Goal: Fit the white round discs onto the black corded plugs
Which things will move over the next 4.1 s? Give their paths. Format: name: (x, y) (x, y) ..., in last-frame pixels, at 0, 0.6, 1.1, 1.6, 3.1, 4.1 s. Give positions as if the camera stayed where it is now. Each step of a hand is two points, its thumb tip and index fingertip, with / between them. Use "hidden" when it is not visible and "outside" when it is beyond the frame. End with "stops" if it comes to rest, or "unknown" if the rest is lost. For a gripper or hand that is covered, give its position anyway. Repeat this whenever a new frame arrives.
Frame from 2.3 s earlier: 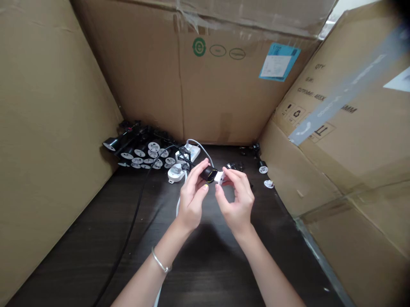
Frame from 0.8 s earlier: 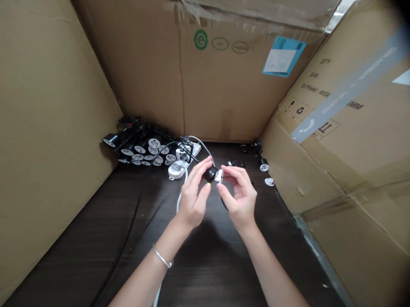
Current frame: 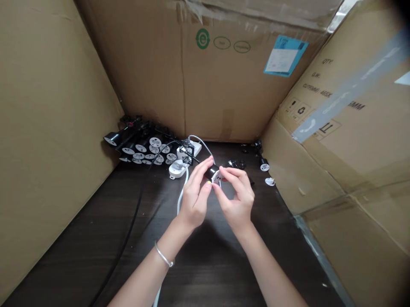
white round disc: (216, 177) (213, 174) (213, 175) (209, 179) (215, 182) (135, 139)
left hand: (210, 182)/(215, 162) (208, 174)/(213, 164) (215, 179)/(215, 165) (215, 181)/(219, 166) (212, 177)/(218, 168) (146, 139)/(150, 137)
right hand: (217, 184)/(220, 168) (218, 182)/(224, 162) (219, 178)/(216, 169) (212, 183)/(215, 174) (218, 181)/(215, 177) (316, 180)/(308, 165)

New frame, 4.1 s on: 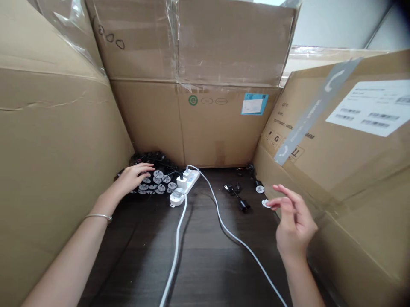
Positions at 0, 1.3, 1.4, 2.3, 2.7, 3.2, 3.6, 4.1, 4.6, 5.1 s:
black corded plug: (243, 206) (204, 204) (204, 202) (210, 204) (214, 205) (211, 203) stops
white round disc: (266, 203) (266, 203) (263, 202) (229, 196) (219, 201) (213, 205) (213, 207) (213, 207) (208, 205) (208, 207)
left hand: (152, 173)/(155, 170) (201, 199)/(205, 194) (200, 197)/(205, 192) (204, 200)/(208, 192) (207, 203)/(210, 194) (209, 205)/(209, 196) (211, 207)/(209, 199) (213, 208)/(211, 198) (207, 202)/(211, 197) (207, 204)/(211, 196)
right hand: (285, 199)/(279, 186) (219, 202)/(219, 188) (241, 192)/(243, 181) (234, 193)/(232, 189) (223, 198)/(226, 192) (217, 201)/(220, 194) (215, 203)/(219, 203) (214, 205)/(217, 199) (214, 205)/(215, 200) (212, 209)/(215, 201)

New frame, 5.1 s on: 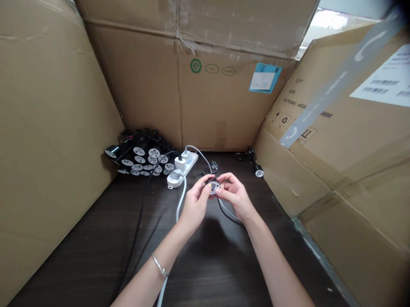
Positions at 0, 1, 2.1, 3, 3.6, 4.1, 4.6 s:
black corded plug: (213, 182) (204, 182) (212, 183) stops
white round disc: (214, 187) (205, 185) (212, 187) (210, 188) (214, 184) (213, 188) (213, 183)
left hand: (211, 184)/(214, 176) (200, 180)/(202, 175) (208, 187)/(210, 182) (209, 187)/(212, 179) (213, 188)/(214, 176) stops
right hand: (217, 189)/(219, 181) (211, 189)/(213, 183) (213, 186)/(210, 177) (214, 184)/(211, 176) (220, 181)/(215, 175) stops

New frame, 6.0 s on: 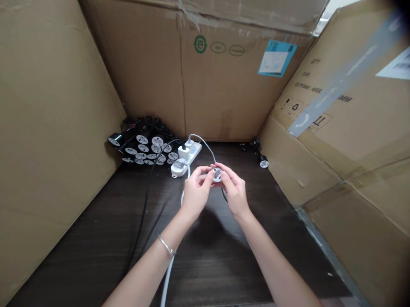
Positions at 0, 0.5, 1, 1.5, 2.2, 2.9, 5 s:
black corded plug: (216, 174) (214, 174) (217, 173) (214, 174) (215, 176) (218, 172) (126, 130)
left hand: (215, 172)/(215, 170) (211, 168)/(213, 172) (216, 172)/(216, 171) (213, 171)/(214, 176) (216, 171)/(217, 174) (216, 171)/(218, 167) (132, 134)/(125, 128)
right hand: (221, 172)/(215, 164) (221, 172)/(215, 164) (220, 177)/(218, 164) (217, 176)/(213, 164) (221, 174)/(215, 167) (223, 173)/(217, 161) (350, 199)/(321, 179)

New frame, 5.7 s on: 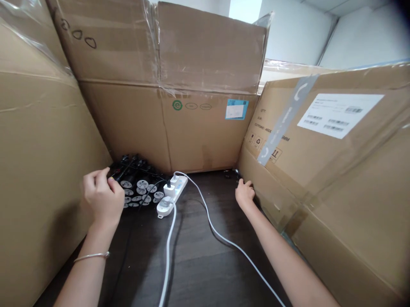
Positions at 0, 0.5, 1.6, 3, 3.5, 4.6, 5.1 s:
black corded plug: (229, 192) (213, 198) (207, 207) (205, 212) (202, 212) stops
white round disc: (228, 192) (212, 192) (199, 208) (203, 212) stops
left hand: (113, 179)/(110, 166) (196, 203)/(197, 189) (198, 216)/(200, 204) (205, 214)/(204, 197) (205, 213)/(206, 205) (197, 210)/(197, 207) (204, 212)/(201, 202)
right hand: (241, 186)/(240, 182) (222, 184)/(215, 190) (212, 201)/(209, 203) (209, 202)/(199, 209) (211, 201)/(207, 219) (202, 212)/(197, 206) (213, 205)/(210, 196)

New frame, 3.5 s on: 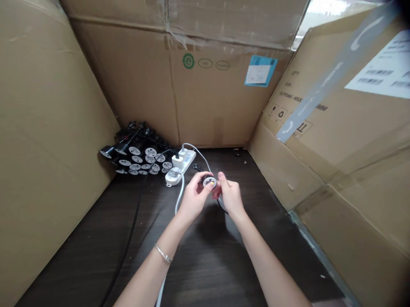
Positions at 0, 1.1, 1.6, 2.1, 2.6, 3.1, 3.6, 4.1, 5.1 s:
black corded plug: (210, 181) (207, 183) (207, 181) (210, 183) (212, 182) (208, 185) (209, 188) stops
white round disc: (209, 182) (207, 185) (207, 183) (210, 187) (212, 185) (207, 187) (209, 189) stops
left hand: (213, 183)/(214, 176) (205, 180)/(205, 177) (212, 181)/(209, 172) (211, 189)/(216, 180) (214, 182)/(216, 173) (205, 183)/(209, 178) (207, 183)/(213, 182) (208, 186)/(214, 181) (209, 187)/(216, 181)
right hand: (220, 172)/(215, 189) (210, 181)/(205, 175) (222, 176)/(218, 168) (204, 186)/(206, 175) (217, 179)/(212, 169) (209, 184)/(206, 174) (213, 184)/(206, 178) stops

